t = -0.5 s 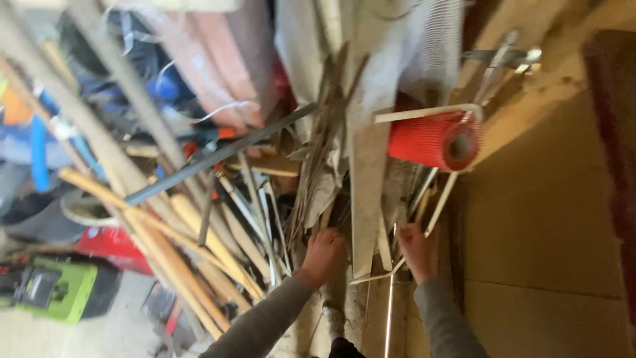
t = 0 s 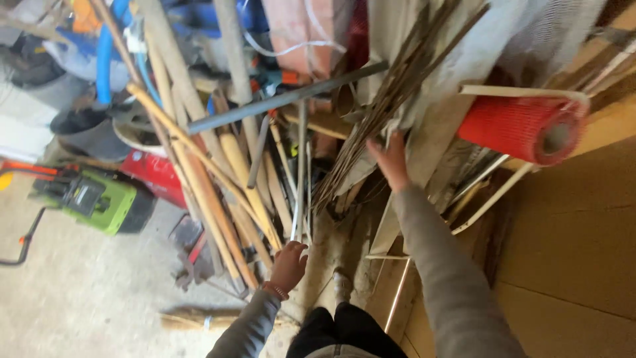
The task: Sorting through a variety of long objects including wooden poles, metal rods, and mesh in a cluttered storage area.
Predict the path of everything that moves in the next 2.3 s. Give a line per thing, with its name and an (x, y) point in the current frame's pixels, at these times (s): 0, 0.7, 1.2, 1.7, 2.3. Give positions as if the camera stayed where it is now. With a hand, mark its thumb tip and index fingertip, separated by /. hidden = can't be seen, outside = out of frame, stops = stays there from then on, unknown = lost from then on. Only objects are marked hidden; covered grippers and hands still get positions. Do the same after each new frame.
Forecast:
left hand: (306, 255)/(308, 246) (275, 261)/(276, 252) (306, 175)/(306, 162) (295, 120)/(299, 95) (291, 125)/(297, 96)
right hand: (370, 141)/(394, 127) (357, 116)/(383, 128) (362, 111)/(389, 111) (366, 101)/(380, 125) (364, 111)/(387, 110)

